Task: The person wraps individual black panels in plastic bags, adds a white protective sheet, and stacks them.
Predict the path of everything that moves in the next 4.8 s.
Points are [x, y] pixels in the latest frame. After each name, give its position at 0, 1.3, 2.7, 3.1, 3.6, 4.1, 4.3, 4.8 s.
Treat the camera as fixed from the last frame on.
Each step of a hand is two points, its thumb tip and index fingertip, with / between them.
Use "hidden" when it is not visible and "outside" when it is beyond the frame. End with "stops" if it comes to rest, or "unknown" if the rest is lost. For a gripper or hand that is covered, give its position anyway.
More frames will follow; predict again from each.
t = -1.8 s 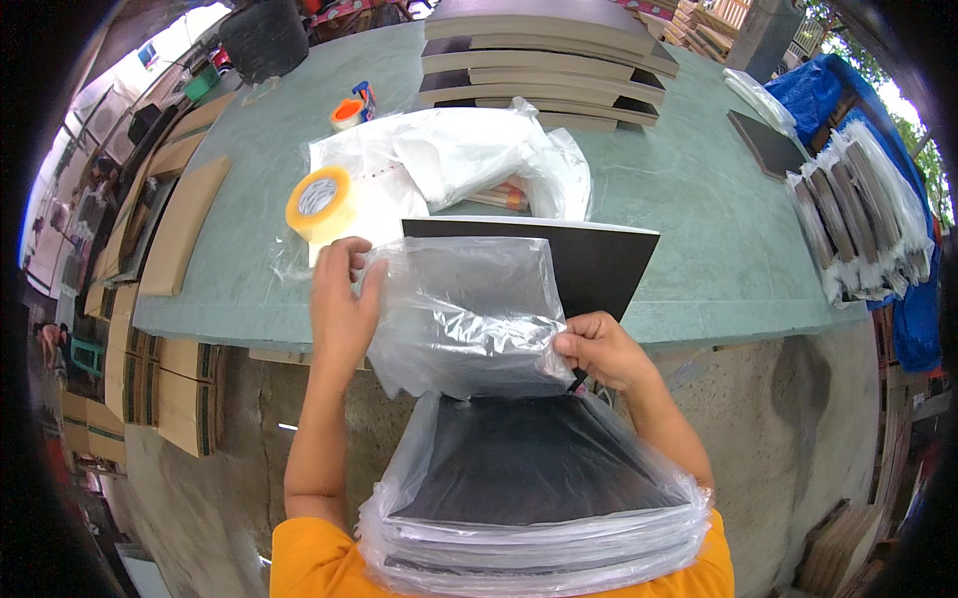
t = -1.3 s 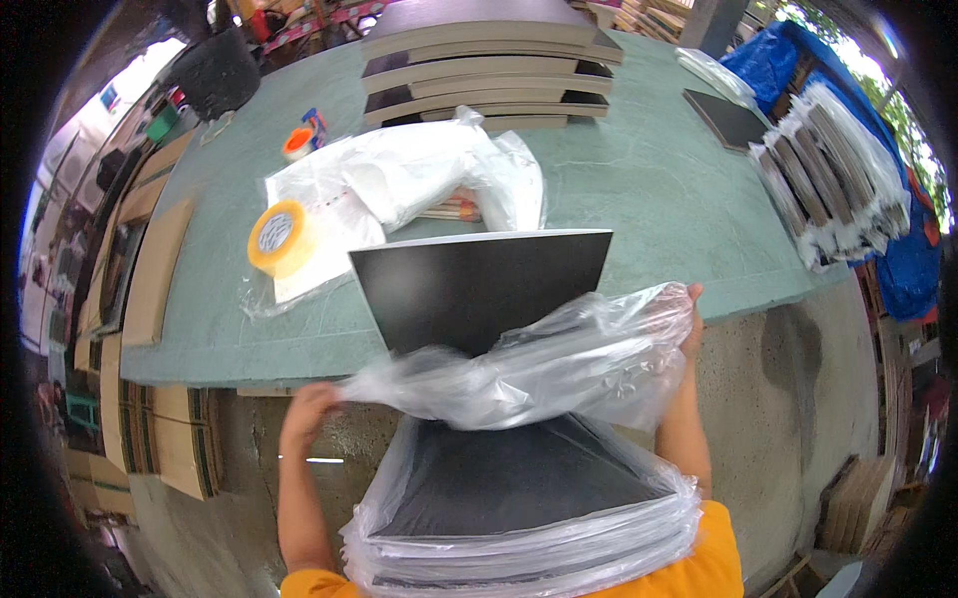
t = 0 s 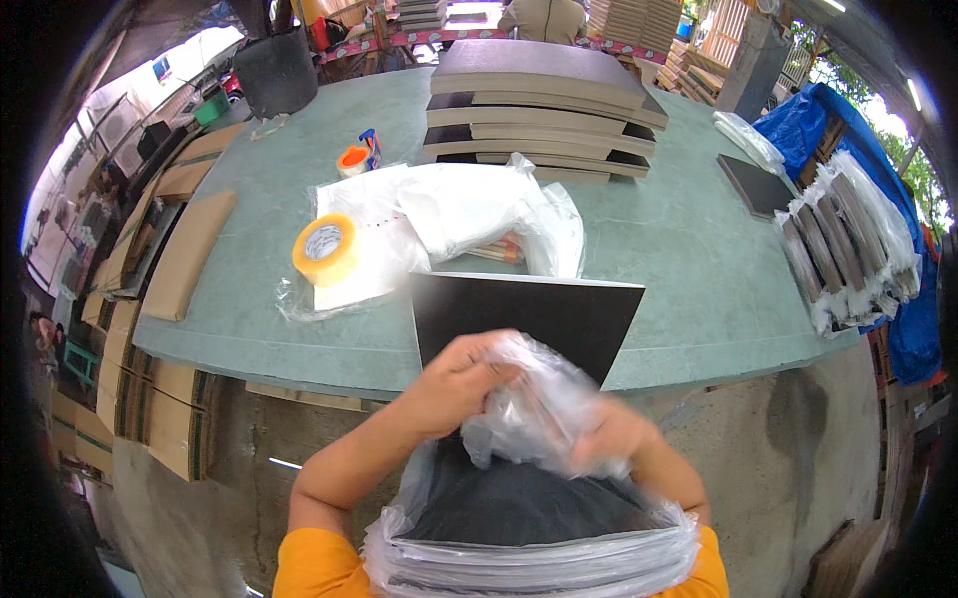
clear plastic bag: [536, 404] [454, 358] [524, 366] [508, 490] [463, 513] [533, 504] [499, 498] [506, 397]
black panel with white back: [524, 329] [524, 329] [577, 414] [533, 473] [494, 491] [541, 497] [504, 490] [506, 396]
left hand: [529, 383]/[536, 386] [362, 316]/[358, 293] [330, 352]/[349, 319] [377, 440]/[390, 446] [412, 438]/[413, 433] [406, 465]/[407, 458] [422, 434]/[419, 433] [389, 419]/[390, 417]
right hand: [558, 464]/[544, 447] [628, 370]/[614, 341] [644, 378]/[645, 346] [637, 443]/[613, 443] [612, 425]/[603, 429] [643, 458]/[629, 468] [589, 428]/[585, 430] [641, 388]/[621, 408]

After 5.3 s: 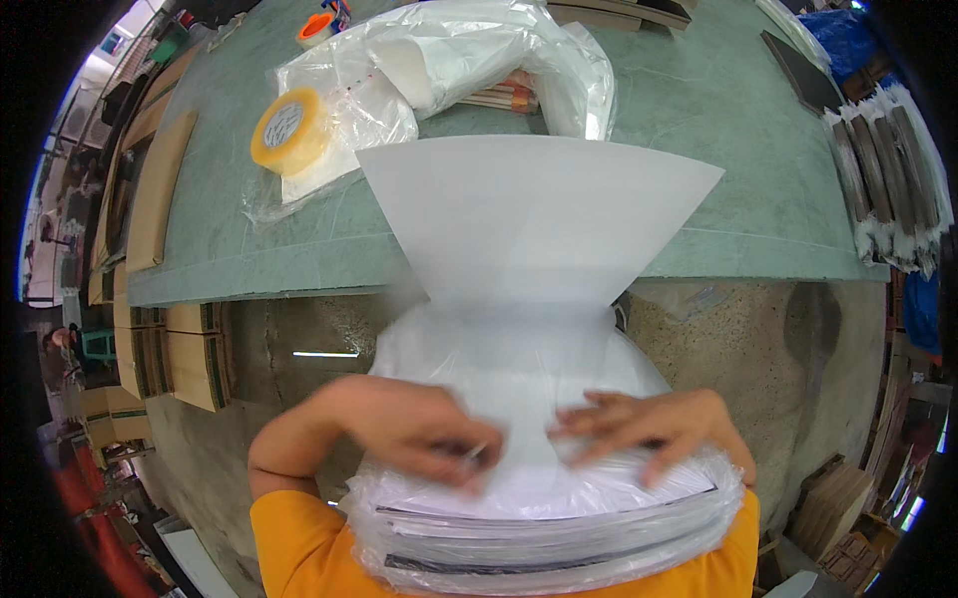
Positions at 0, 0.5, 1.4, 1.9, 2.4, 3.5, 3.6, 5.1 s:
clear plastic bag: [524, 411] [550, 420] [550, 420] [550, 420] [550, 420] [550, 420] [550, 420] hidden
clear plastic bag: [451, 323] [543, 274] [576, 292] [485, 293] [568, 342] [539, 187] [539, 194] hidden
black panel with white back: [524, 411] [549, 421] [549, 421] [549, 421] [549, 421] [549, 421] [549, 421] hidden
black panel with white back: [531, 221] [531, 221] [531, 221] [531, 221] [531, 221] [525, 253] [524, 257] hidden
stack of plastic-wrapped black panels: [546, 523] [546, 523] [546, 523] [546, 523] [546, 523] [546, 523] [546, 523] [536, 384]
left hand: [469, 464]/[477, 449] [579, 248]/[587, 222] [564, 311]/[531, 311] [487, 337]/[484, 325] [474, 362]/[489, 361] [349, 213]/[376, 156] [354, 216]/[377, 163] [481, 312]/[472, 308]
right hand: [648, 475]/[581, 454] [518, 328]/[503, 304] [591, 258]/[581, 288] [567, 300]/[553, 271] [574, 405]/[547, 383] [738, 234]/[729, 197] [733, 240]/[731, 207] [615, 297]/[623, 283]

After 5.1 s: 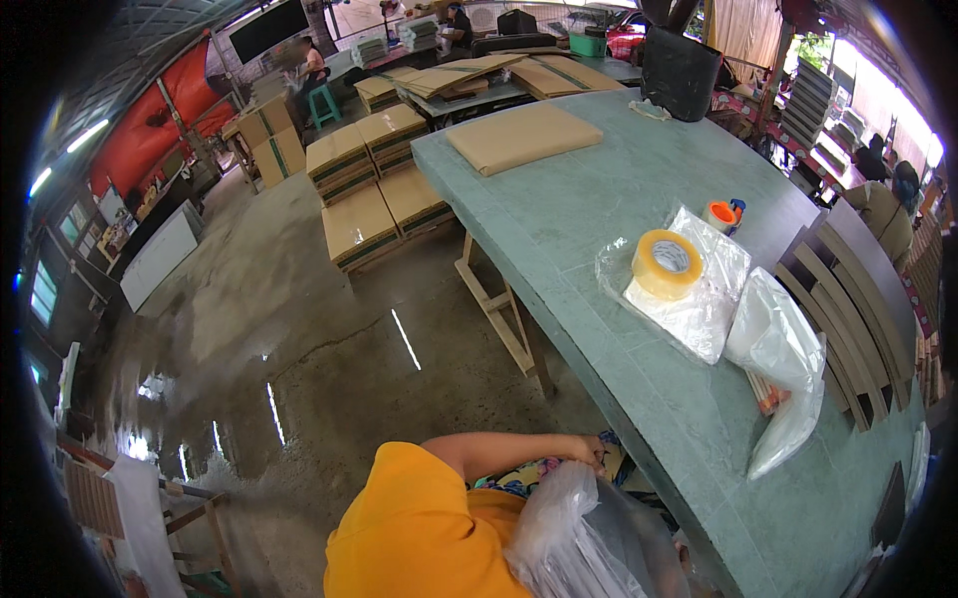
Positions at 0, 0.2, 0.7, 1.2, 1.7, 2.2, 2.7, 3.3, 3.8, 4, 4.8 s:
stack of plastic-wrapped black panels: [591, 546] [591, 543] [595, 544] [591, 542] [596, 552] [744, 524] [756, 537] [722, 539] [750, 506] [865, 489] [838, 423]
left hand: [602, 475]/[595, 467] [605, 474]/[598, 469] [591, 467]/[591, 457] [634, 529]/[642, 550] [636, 483]/[643, 482] [664, 477]/[704, 439] [720, 443]/[737, 426] [715, 465]/[752, 418] [702, 379]/[690, 334] [788, 317]/[771, 273] [726, 428]/[732, 384]
right hand: [677, 548]/[679, 547] [681, 552]/[681, 548] [667, 543]/[668, 540] [642, 531]/[644, 525] outside/[694, 575] outside/[786, 571] [745, 555]/[794, 522] [726, 526]/[758, 499] [761, 552]/[789, 538] unknown

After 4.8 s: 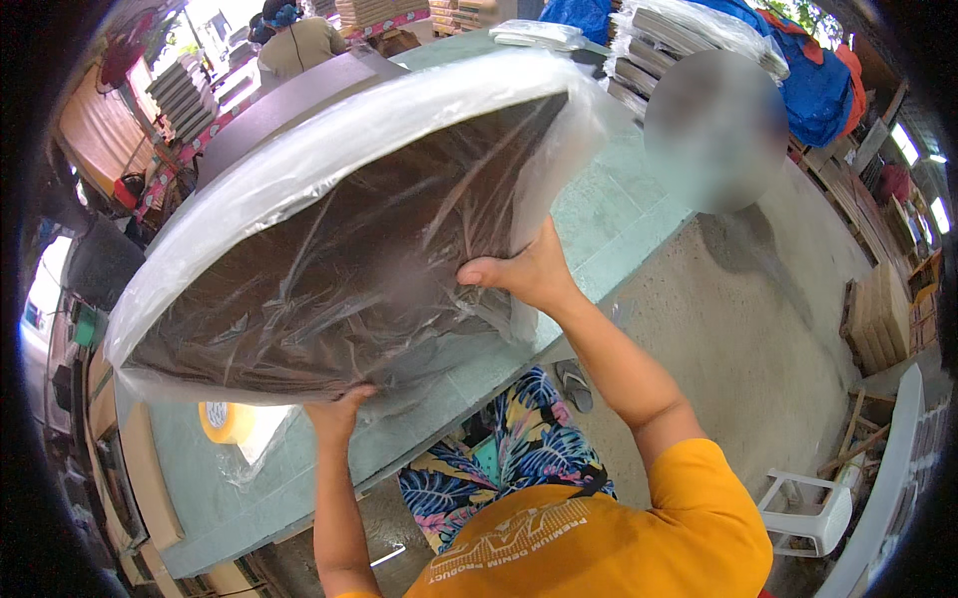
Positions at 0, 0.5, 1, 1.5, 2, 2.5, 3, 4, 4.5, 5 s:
stack of plastic-wrapped black panels: [359, 254] [310, 255] [408, 122] outside [690, 18] [733, 22] [694, 19] stops
left hand: [369, 384]/[330, 364] [363, 399]/[348, 388] [395, 353]/[364, 304] outside [594, 126]/[583, 111] [457, 291]/[455, 276] [392, 362]/[389, 354] [347, 437]/[343, 431] [342, 434]/[341, 429] [247, 306]/[241, 302]
right hand: [458, 276]/[473, 206] [414, 330]/[416, 266] [538, 218]/[542, 179] outside [738, 23]/[730, 25] [753, 15]/[782, 19] [533, 249]/[537, 235] [510, 284]/[540, 247] [493, 276]/[521, 241] [474, 244]/[496, 210]

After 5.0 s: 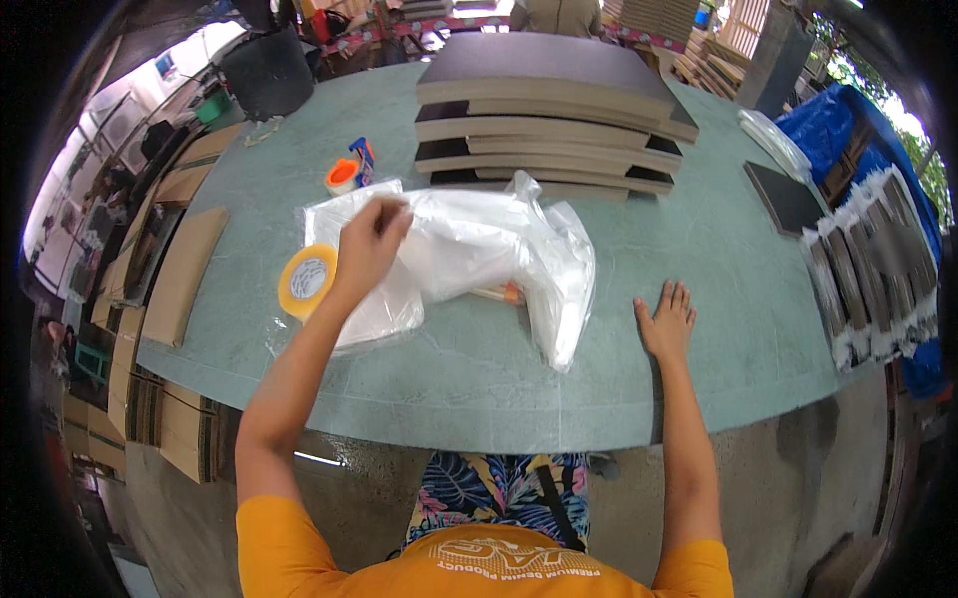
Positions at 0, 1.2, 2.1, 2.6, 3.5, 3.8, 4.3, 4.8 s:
stack of unwrapped black panels: [542, 72] [595, 137] [639, 418] [636, 427] [479, 431] [494, 437] [507, 418] [522, 439]
left hand: [407, 221]/[402, 212] [548, 384]/[558, 357] [596, 473]/[587, 433] [579, 501]/[576, 442] [435, 465]/[398, 423] [454, 464]/[417, 422] [377, 412]/[376, 383] [507, 250]/[503, 218]
right hand: [639, 303]/[673, 285] [685, 187]/[668, 186] [718, 427]/[712, 409] [701, 417]/[692, 404] [616, 330]/[607, 304] [648, 332]/[634, 324] [645, 354]/[634, 335] [664, 393]/[648, 379]

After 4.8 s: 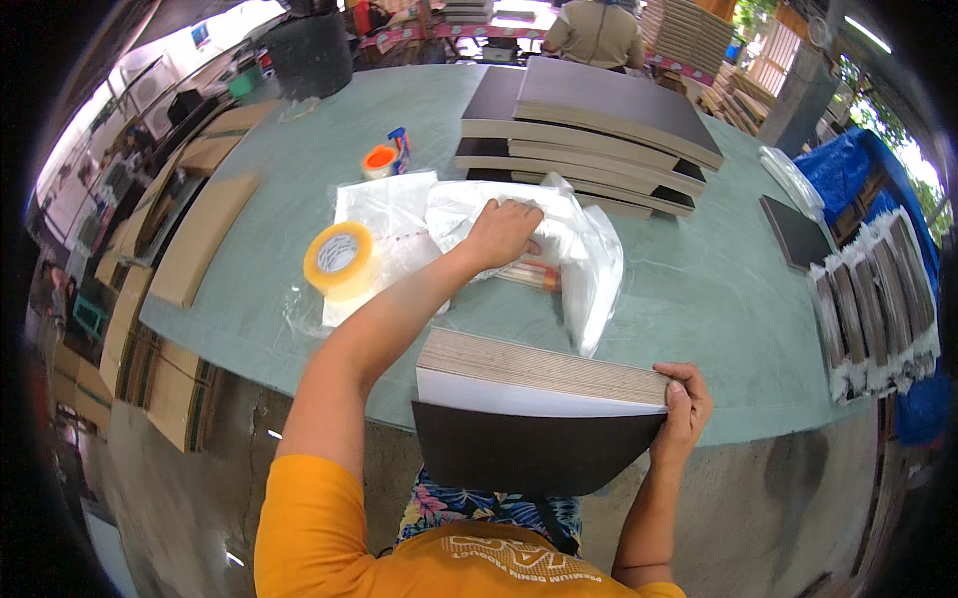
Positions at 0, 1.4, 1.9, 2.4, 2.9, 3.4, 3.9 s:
stack of unwrapped black panels: [539, 419] [543, 415] [504, 443] [588, 404] stops
yellowish packing tape roll: [341, 260] [338, 259] [277, 248] [386, 498] [441, 549] [457, 517] [435, 465]
left hand: [535, 249]/[536, 219] [329, 269]/[321, 279] [274, 264]/[276, 244] [352, 513]/[346, 432] [385, 550]/[407, 497] [413, 531]/[415, 438] [381, 455]/[402, 394]
right hand: [675, 385]/[660, 374] [677, 365]/[663, 355] [539, 427]/[549, 378] [465, 546]/[476, 467] [531, 573]/[532, 515] [552, 537]/[563, 482] [562, 516]/[560, 470]

